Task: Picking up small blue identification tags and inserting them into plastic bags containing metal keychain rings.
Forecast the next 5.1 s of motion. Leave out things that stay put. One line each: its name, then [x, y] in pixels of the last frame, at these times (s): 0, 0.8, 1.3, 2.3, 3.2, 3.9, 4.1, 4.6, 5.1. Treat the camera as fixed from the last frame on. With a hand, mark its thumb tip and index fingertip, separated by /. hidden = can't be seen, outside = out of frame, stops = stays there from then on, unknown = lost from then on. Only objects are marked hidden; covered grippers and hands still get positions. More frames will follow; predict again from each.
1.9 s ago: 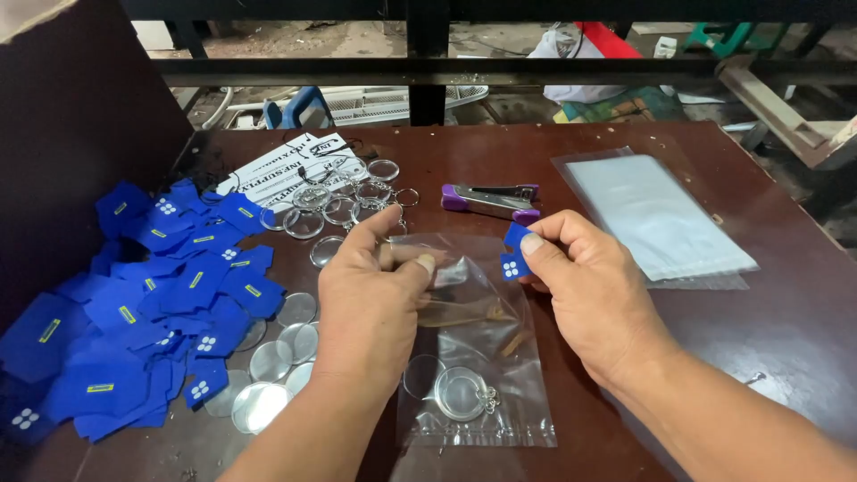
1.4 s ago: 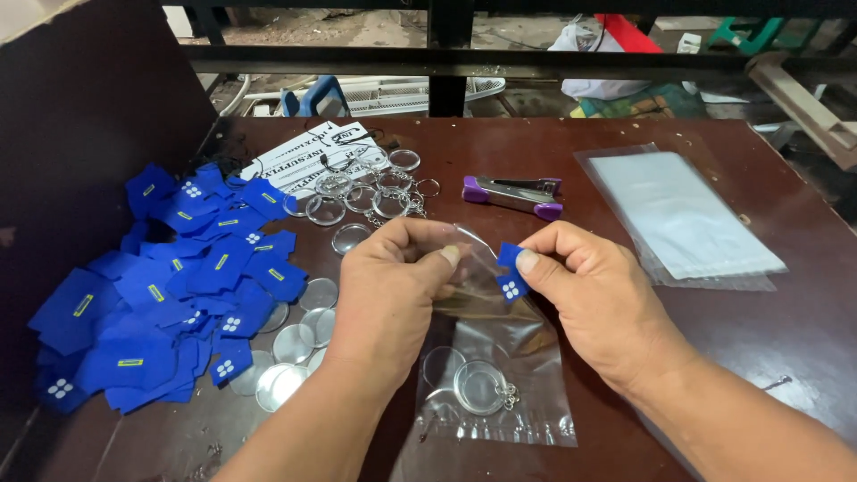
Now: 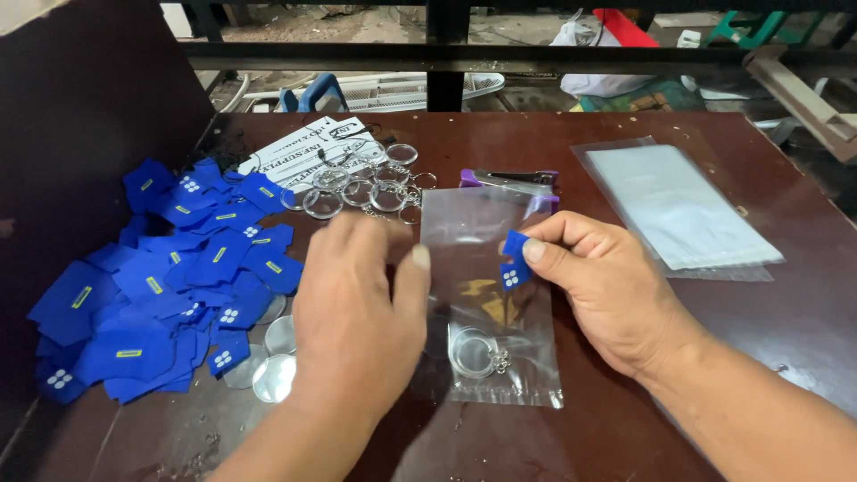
clear plastic bag containing a keychain: [489, 297] [503, 282] [516, 295] [503, 302] [502, 311] [499, 308] [496, 306] [493, 304] [488, 301]
small blue tag with white clover logo: [514, 261] [533, 252] [532, 265] [553, 220] [541, 175] [520, 198] [523, 183] [510, 187] [512, 193]
left hand: [416, 252]/[408, 251] [469, 252]/[419, 200] [488, 241]/[457, 208] [459, 254]/[474, 264] [467, 258]/[466, 277] [461, 243]/[468, 260] [457, 237]/[467, 261] [455, 237]/[465, 258] [448, 234]/[460, 252]
right hand: [523, 251]/[515, 250] [543, 239]/[540, 237] [540, 249]/[530, 253] [567, 214]/[568, 215] [549, 183]/[559, 174] [535, 202]/[535, 202] [539, 188]/[544, 186] [526, 192]/[527, 192] [526, 194]/[524, 192]

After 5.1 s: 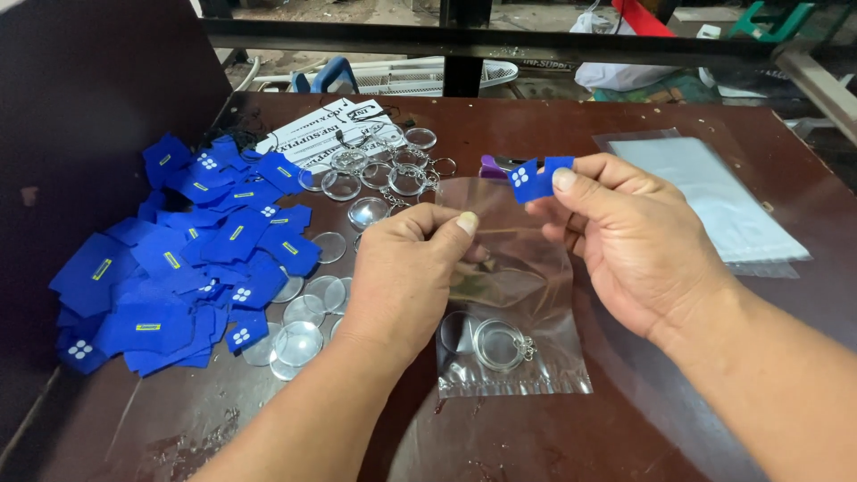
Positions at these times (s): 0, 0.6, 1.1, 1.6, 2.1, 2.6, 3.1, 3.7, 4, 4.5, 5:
clear plastic bag containing a keychain: [509, 288] [509, 292] [512, 296] [513, 296] [512, 294] [510, 294] [491, 285] stops
small blue tag with white clover logo: [538, 178] [544, 174] [540, 162] [534, 170] [536, 176] [494, 247] [494, 249] [519, 240] [516, 241] [516, 241] [555, 241]
left hand: [470, 219]/[482, 237] [471, 211]/[451, 262] [476, 230]/[477, 247] [473, 227]/[481, 244] [470, 224]/[478, 237] [468, 224]/[480, 237] [436, 215]/[443, 234] [437, 210]/[454, 229] stops
right hand: [552, 179]/[550, 177] [557, 175]/[559, 177] [558, 163]/[556, 165] [553, 173]/[551, 175] [557, 177]/[556, 177] [588, 165]/[540, 206] [504, 252]/[480, 226] [527, 261]/[524, 249] [532, 257]/[523, 249] [536, 256]/[529, 253] [581, 222]/[578, 240]

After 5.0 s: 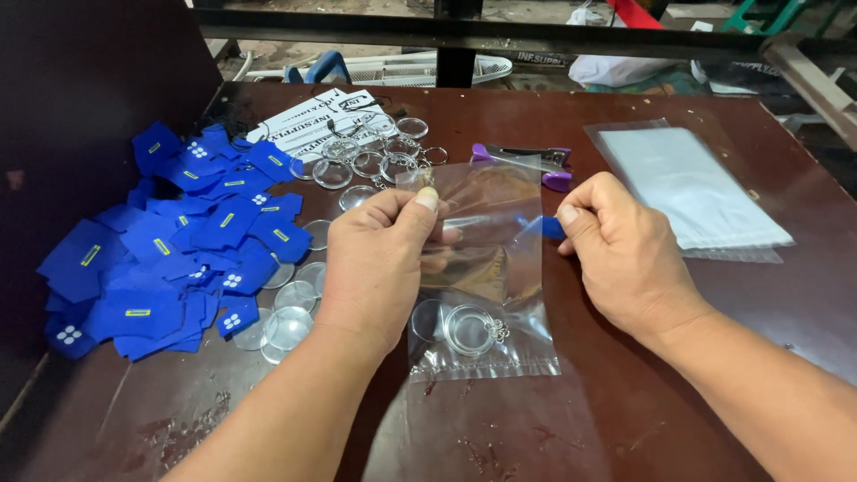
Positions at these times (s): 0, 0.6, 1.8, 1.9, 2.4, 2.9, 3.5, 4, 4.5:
clear plastic bag containing a keychain: [479, 270] [480, 270] [485, 282] [485, 282] [492, 291] stops
small blue tag with white clover logo: [545, 228] [551, 216] [588, 167] [576, 158] [543, 189] [544, 188] [534, 170] [522, 163] [510, 232]
left hand: [429, 195]/[444, 216] [438, 210]/[450, 219] [446, 212]/[461, 233] [447, 212]/[459, 234] [453, 218]/[458, 245] [447, 217]/[452, 246] [446, 215]/[454, 239] [448, 214]/[454, 243] [449, 214]/[459, 236]
right hand: [572, 209]/[568, 227] [586, 211]/[573, 197] [604, 180]/[609, 174] [593, 171]/[600, 163] [567, 189]/[556, 191] [571, 193]/[559, 191] [564, 173]/[549, 171] [548, 173]/[534, 173] [548, 197]/[534, 169]

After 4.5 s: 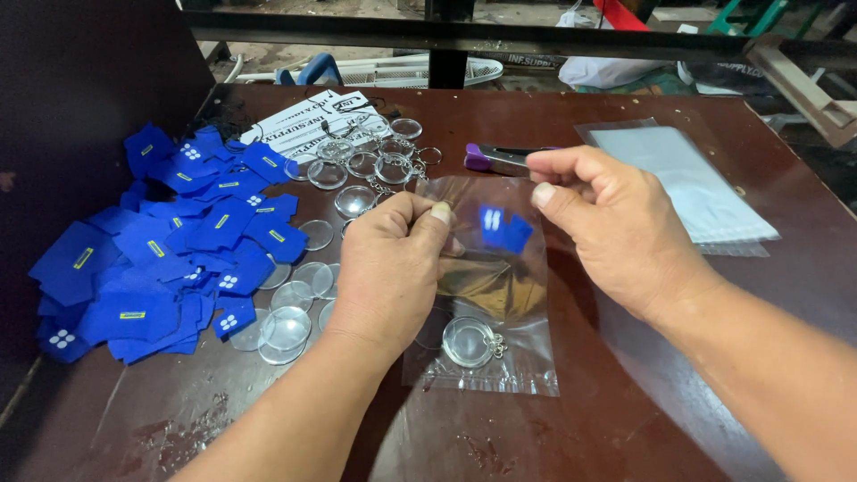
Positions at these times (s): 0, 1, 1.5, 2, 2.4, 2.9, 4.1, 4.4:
small blue tag with white clover logo: [503, 229] [516, 307] [537, 270] [547, 262] [542, 263] [547, 258] [515, 184] [512, 182]
right hand: [540, 193]/[526, 167] [522, 302]/[526, 289] [554, 265]/[551, 275] [565, 265]/[558, 253] [567, 262]/[551, 260] [572, 257]/[561, 255] [535, 184]/[528, 178] [529, 181]/[527, 179]

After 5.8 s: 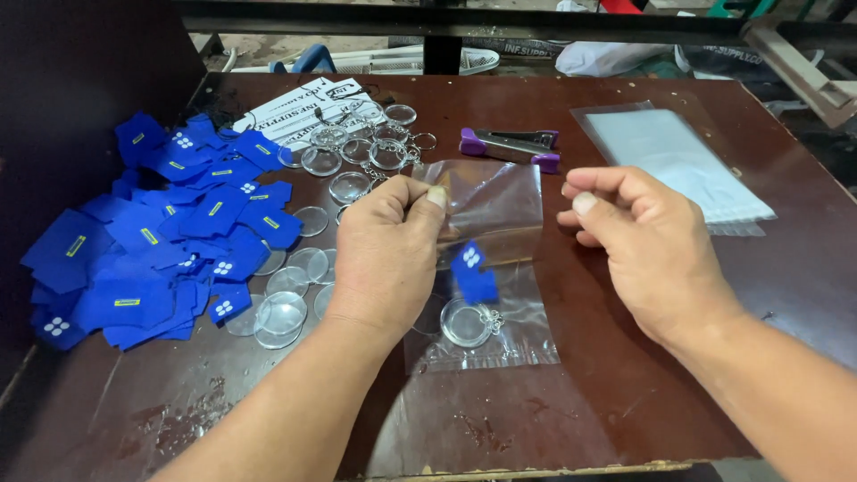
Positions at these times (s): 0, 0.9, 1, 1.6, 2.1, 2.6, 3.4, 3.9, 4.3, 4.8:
small blue tag with white clover logo: [473, 274] [459, 303] [458, 295] [499, 341] [509, 341] [531, 128] [508, 139] [494, 158] [494, 156] [530, 270]
right hand: [583, 200]/[568, 185] [468, 305]/[492, 299] [470, 303]/[483, 298] [495, 299]/[486, 306] [508, 315]/[514, 319] [550, 108]/[564, 104] [524, 117]/[536, 118] [505, 145]/[511, 148] [510, 134]/[517, 139] [570, 129]/[540, 146]

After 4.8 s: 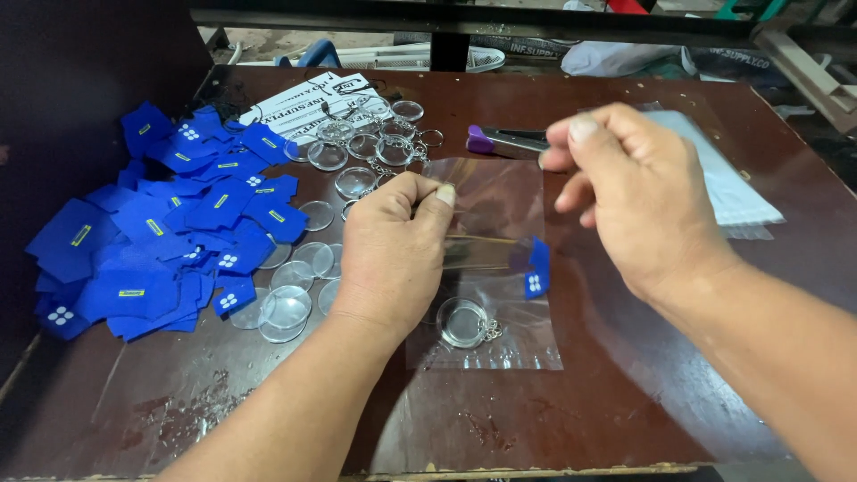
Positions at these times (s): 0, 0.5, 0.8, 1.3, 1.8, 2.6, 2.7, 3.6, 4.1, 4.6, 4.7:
small blue tag with white clover logo: [537, 269] [537, 269] [564, 317] [599, 279] [581, 288] [580, 262] [586, 222] [553, 141] [550, 146] [513, 199] [513, 199]
right hand: [582, 128]/[550, 144] [581, 246]/[565, 237] [561, 325]/[549, 312] [590, 293]/[573, 262] [589, 285]/[581, 255] [604, 253]/[598, 259] [606, 218]/[604, 215] [554, 119]/[555, 91] [584, 145]/[570, 120] [587, 188]/[584, 134] [590, 180]/[578, 136]

